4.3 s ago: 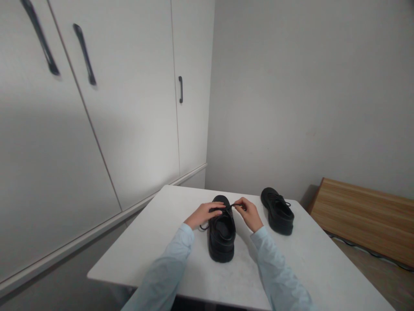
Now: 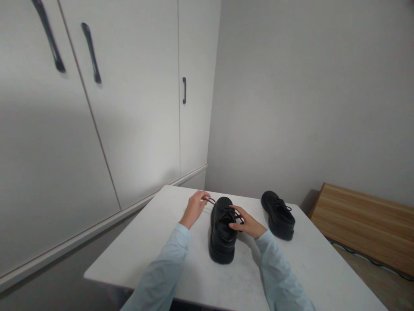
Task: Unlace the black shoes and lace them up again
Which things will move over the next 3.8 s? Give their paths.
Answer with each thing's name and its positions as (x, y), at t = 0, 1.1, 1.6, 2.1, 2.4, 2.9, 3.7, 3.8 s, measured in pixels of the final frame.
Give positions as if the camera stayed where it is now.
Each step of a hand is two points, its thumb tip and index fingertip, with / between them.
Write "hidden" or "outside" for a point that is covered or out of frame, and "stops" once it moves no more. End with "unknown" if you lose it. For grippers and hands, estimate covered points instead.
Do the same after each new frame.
black shoelace: (219, 206) (228, 214) (228, 213) (229, 212) (229, 212) (233, 210) (236, 213) (236, 212)
left hand: (207, 201)/(211, 199) (222, 212)/(226, 206) (223, 212)/(226, 209) (222, 212)/(226, 207) (222, 212)/(226, 208) (221, 206)/(226, 207) stops
right hand: (231, 226)/(228, 207) (233, 212)/(233, 210) (231, 210)/(233, 213) (232, 208)/(234, 211) (232, 206)/(233, 209) (237, 206)/(239, 201) (241, 214)/(243, 215) (242, 212)/(243, 213)

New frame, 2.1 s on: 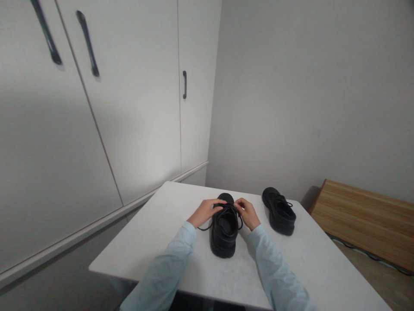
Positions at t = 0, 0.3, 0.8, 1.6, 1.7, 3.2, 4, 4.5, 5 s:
left hand: (224, 208)/(227, 203) (223, 208)/(227, 204) (222, 202)/(227, 203) (222, 202)/(227, 204) (222, 203)/(227, 204) (222, 207)/(225, 203) (223, 204)/(222, 205) (223, 203)/(221, 201) (219, 200)/(216, 198)
right hand: (233, 204)/(235, 207) (233, 202)/(235, 205) (239, 202)/(240, 197) (243, 209)/(244, 210) (243, 208)/(244, 209) (234, 224)/(232, 200) stops

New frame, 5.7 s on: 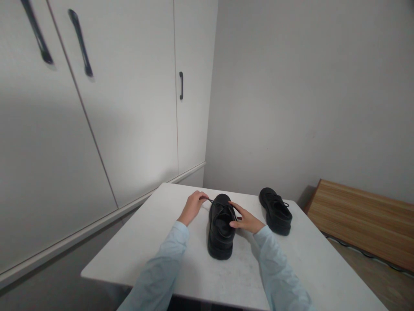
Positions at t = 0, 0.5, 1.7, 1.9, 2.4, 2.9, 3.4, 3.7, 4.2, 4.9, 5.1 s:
black shoelace: (217, 204) (213, 200) (227, 208) (227, 208) (232, 210) (237, 208) (237, 211) (238, 211) (239, 206) stops
left hand: (207, 199)/(209, 199) (203, 194)/(205, 193) (219, 203)/(223, 201) (219, 204)/(224, 201) (218, 202)/(224, 202) stops

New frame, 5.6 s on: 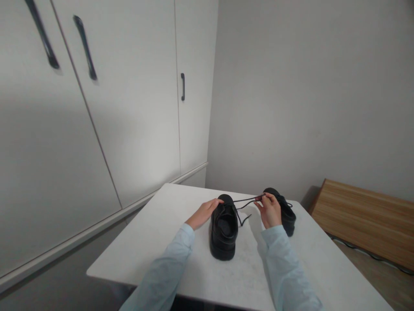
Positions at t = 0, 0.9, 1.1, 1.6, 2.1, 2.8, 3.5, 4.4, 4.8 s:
black shoelace: (245, 205) (238, 210) (230, 206) (228, 206) (228, 206) (227, 206) (224, 205) (217, 201) (213, 200)
left hand: (218, 201)/(225, 202) (220, 206)/(223, 202) (219, 206)/(219, 204) (219, 204)/(218, 206) (218, 201)/(218, 204) (219, 202)/(216, 200) (218, 208)/(218, 204) (203, 191)/(205, 197) (203, 188)/(203, 192)
right hand: (262, 196)/(265, 195) (233, 211)/(233, 199) (232, 216)/(231, 202) stops

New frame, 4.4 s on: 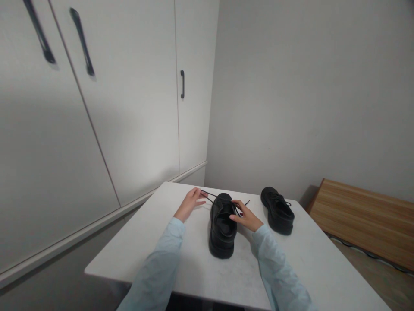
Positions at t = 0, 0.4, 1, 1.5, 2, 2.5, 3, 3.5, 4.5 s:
black shoelace: (215, 200) (211, 199) (213, 205) (227, 206) (229, 205) (232, 205) (237, 205) (242, 202) (248, 202)
left hand: (202, 189)/(204, 195) (201, 186)/(202, 191) (211, 196)/(211, 205) (217, 200)/(219, 200) (219, 205)/(223, 199) stops
right hand: (230, 216)/(230, 203) (230, 216)/(230, 203) (230, 216)/(230, 202) (236, 202)/(230, 202) (235, 204)/(233, 204) (236, 202)/(237, 204) (239, 201)/(238, 198) (251, 196)/(252, 196) (268, 192)/(270, 192)

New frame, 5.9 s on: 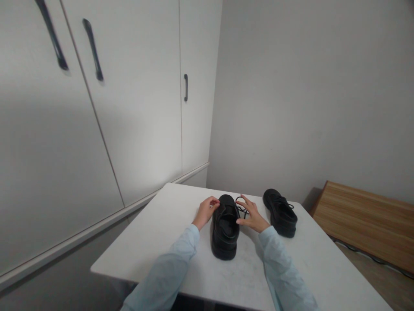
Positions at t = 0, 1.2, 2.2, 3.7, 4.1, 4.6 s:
black shoelace: (237, 206) (220, 199) (216, 201) (211, 201) (213, 205) (209, 203)
left hand: (219, 205)/(219, 204) (212, 194)/(210, 196) (207, 197)/(209, 199) (216, 201)/(216, 198) (217, 206)/(216, 207) (211, 196)/(210, 201)

